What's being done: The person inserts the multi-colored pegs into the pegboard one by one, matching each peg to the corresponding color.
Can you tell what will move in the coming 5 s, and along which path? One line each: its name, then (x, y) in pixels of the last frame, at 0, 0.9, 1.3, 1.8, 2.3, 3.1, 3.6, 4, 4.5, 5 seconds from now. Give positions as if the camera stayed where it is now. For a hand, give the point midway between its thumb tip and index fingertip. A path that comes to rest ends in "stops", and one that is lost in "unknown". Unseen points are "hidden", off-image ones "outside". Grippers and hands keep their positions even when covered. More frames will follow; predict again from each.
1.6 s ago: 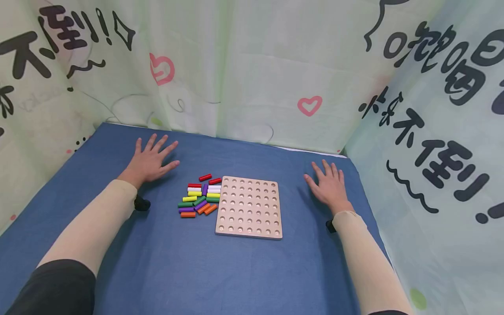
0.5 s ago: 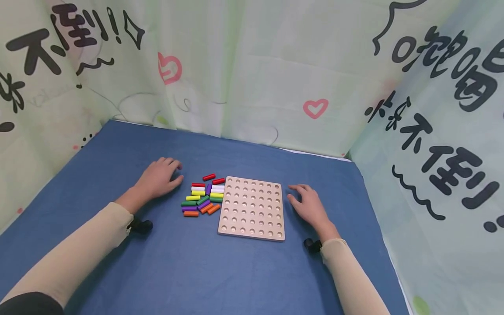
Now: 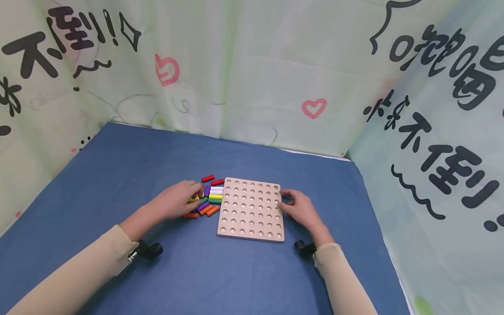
orange peg: (191, 216) (206, 198) (213, 189) (225, 176) (228, 175) stops
left hand: (208, 201) (213, 216) (227, 192) (236, 179) (238, 177) (238, 178) (234, 180) (228, 192) (225, 216) (228, 211)

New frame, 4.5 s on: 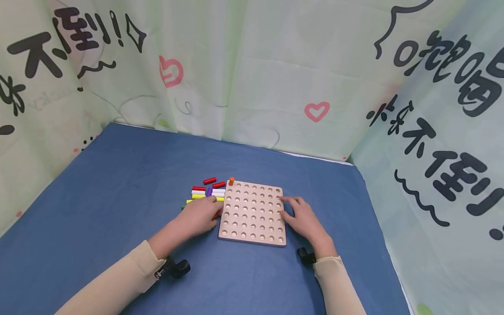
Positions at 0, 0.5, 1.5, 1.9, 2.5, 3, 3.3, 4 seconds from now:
orange peg: hidden hidden (228, 197) (234, 184) (238, 179) stops
left hand: (227, 218) (230, 213) (239, 197) (243, 186) (247, 180) (248, 181) (247, 180) (243, 178)

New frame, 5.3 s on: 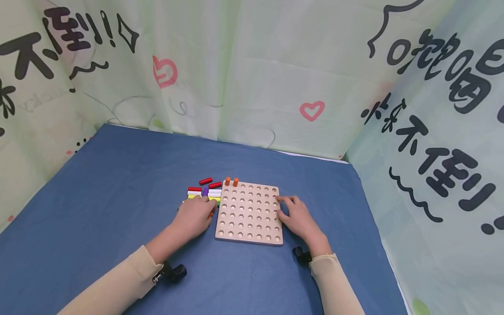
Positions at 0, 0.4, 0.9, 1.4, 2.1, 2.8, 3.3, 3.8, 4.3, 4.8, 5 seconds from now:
orange peg: hidden hidden hidden hidden (234, 186) (238, 182) (242, 180) (243, 184) stops
left hand: (221, 212) (223, 215) (225, 213) (232, 206) (243, 187) (250, 182) stops

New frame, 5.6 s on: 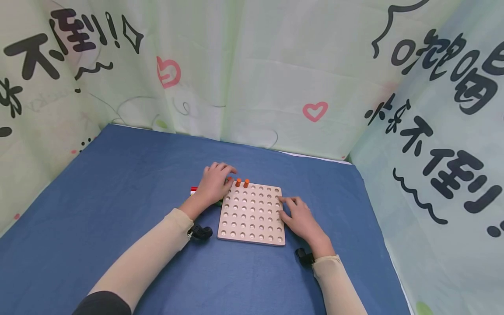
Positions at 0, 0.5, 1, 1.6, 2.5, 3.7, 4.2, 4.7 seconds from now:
red peg: hidden hidden (212, 179) (210, 177) (218, 178) (226, 184) (228, 186) (228, 188)
left hand: (243, 176) (226, 173) (221, 179) (218, 179) (228, 178) (238, 184) stops

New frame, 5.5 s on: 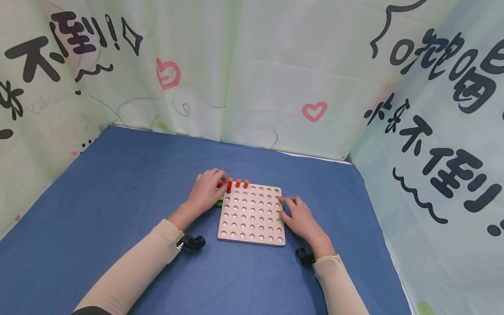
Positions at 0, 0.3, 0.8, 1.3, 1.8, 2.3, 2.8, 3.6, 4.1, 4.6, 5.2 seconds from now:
red peg: (220, 184) (220, 184) (220, 184) (221, 186) (220, 185) (221, 181) (223, 179) (233, 180) (237, 186) stops
left hand: (235, 183) (232, 180) (230, 181) (229, 184) (229, 186) (231, 183) (234, 179) (243, 179) (246, 183) (246, 185) (245, 188)

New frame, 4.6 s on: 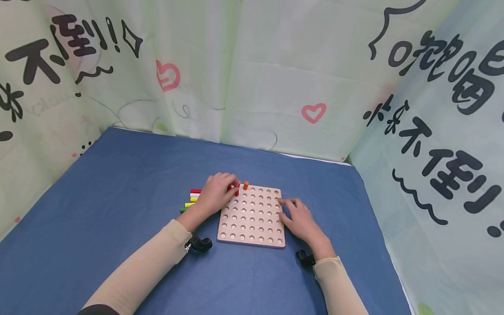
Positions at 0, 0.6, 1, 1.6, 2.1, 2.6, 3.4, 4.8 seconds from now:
red peg: (196, 191) (196, 191) (196, 191) (196, 191) (198, 191) (201, 192) (203, 189) (224, 182)
left hand: (246, 187) (244, 190) (243, 191) (238, 189) (215, 186) (209, 191) (212, 191) (234, 183)

